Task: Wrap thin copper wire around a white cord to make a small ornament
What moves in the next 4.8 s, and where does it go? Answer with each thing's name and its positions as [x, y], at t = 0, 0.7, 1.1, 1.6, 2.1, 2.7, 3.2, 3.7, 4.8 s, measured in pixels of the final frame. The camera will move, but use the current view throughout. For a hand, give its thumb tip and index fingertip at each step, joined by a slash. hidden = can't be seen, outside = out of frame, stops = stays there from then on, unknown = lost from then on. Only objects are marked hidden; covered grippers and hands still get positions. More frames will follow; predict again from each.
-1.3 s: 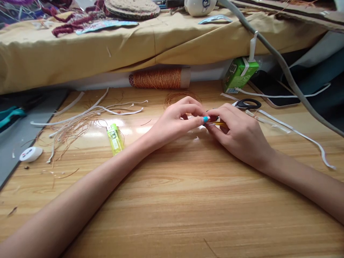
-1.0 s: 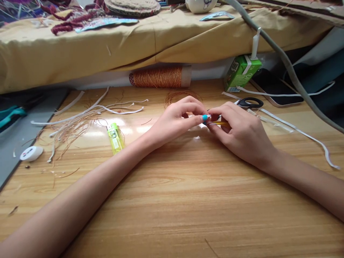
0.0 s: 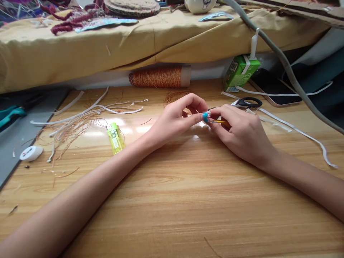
left hand: [209, 115]/[207, 112] [209, 114]/[205, 112] [207, 117]/[207, 108] [208, 116]/[206, 109] [208, 118]/[206, 111] [213, 116]/[204, 112] [215, 115]/[199, 115] [209, 109]/[203, 113] [207, 112]/[208, 114]
right hand: [210, 121]/[204, 118] [209, 122]/[204, 119] [210, 122]/[204, 116] [204, 127]/[203, 117] [210, 123]/[205, 120] [211, 121]/[206, 118] [211, 122]/[205, 119] [211, 121]/[206, 113] [214, 120]/[205, 118]

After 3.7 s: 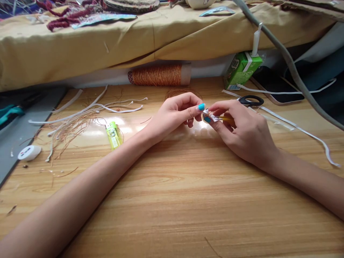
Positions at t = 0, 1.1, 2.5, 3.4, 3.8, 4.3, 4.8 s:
left hand: [210, 107]/[203, 112] [208, 110]/[209, 112] [205, 111]/[206, 111] [210, 110]/[203, 110] [210, 115]/[203, 111] [206, 117]/[202, 114] [207, 117]/[202, 116]
right hand: [211, 120]/[207, 112] [215, 118]/[206, 116] [213, 119]/[207, 115] [208, 121]/[206, 105] [212, 119]/[205, 108] [210, 120]/[206, 111] [211, 120]/[206, 112]

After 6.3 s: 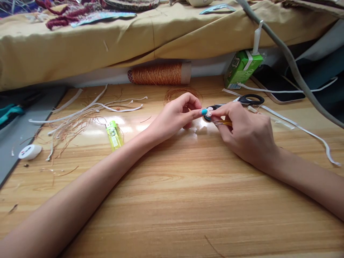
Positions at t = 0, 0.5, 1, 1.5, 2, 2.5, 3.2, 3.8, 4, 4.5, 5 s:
left hand: [207, 112]/[200, 111] [208, 111]/[201, 111] [212, 111]/[203, 112] [209, 111]/[203, 113] [205, 109]/[205, 113] [207, 111]/[204, 115] [203, 111]/[208, 108] [205, 112]/[203, 114] [208, 113]/[203, 116] [207, 114]/[210, 117] [208, 116]/[207, 117]
right hand: [214, 117]/[213, 117] [213, 120]/[207, 116] [214, 120]/[212, 118] [214, 120]/[213, 122] [214, 120]/[212, 122] [213, 119]/[214, 120] [213, 118]/[214, 106] [213, 117]/[208, 108] [212, 118]/[207, 116] [212, 119]/[211, 120] [214, 119]/[209, 121]

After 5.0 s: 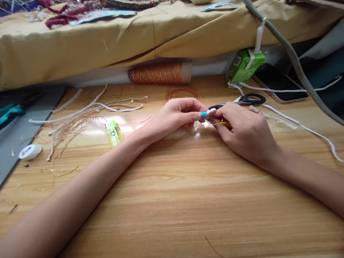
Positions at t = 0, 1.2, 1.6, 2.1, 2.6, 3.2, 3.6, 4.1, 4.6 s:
left hand: [209, 115]/[208, 116] [211, 113]/[207, 112] [208, 111]/[202, 107] [204, 110]/[201, 111] [206, 112]/[205, 111] [200, 113]/[204, 114] [202, 113]/[205, 118] [205, 108]/[204, 112] [204, 110]/[204, 115]

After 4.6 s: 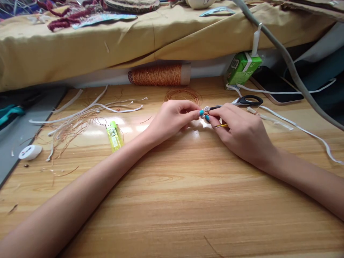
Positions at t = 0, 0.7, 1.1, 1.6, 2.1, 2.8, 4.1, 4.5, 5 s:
small white cord and copper wire ornament: [205, 113] [205, 114] [204, 115] [204, 116] [203, 116] [199, 117] [197, 124] [199, 136] [204, 129]
left hand: [203, 112]/[203, 116] [205, 114]/[203, 117] [205, 114]/[201, 118] [205, 114]/[200, 119] [204, 111]/[201, 115] [202, 106]/[201, 116] [196, 119]/[200, 115] [201, 136]/[197, 125] [207, 146]/[201, 136]
right hand: [211, 119]/[208, 119] [210, 121]/[206, 120] [210, 121]/[205, 120] [209, 123]/[204, 120] [204, 126]/[206, 123] [207, 123]/[206, 119] [198, 143]/[196, 133] [212, 152]/[208, 141] [220, 136]/[208, 131]

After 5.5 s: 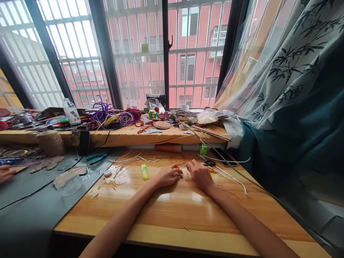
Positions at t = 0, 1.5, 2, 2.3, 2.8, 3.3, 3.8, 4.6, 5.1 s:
right hand: [189, 167]/[189, 167] [185, 172]/[185, 172] stops

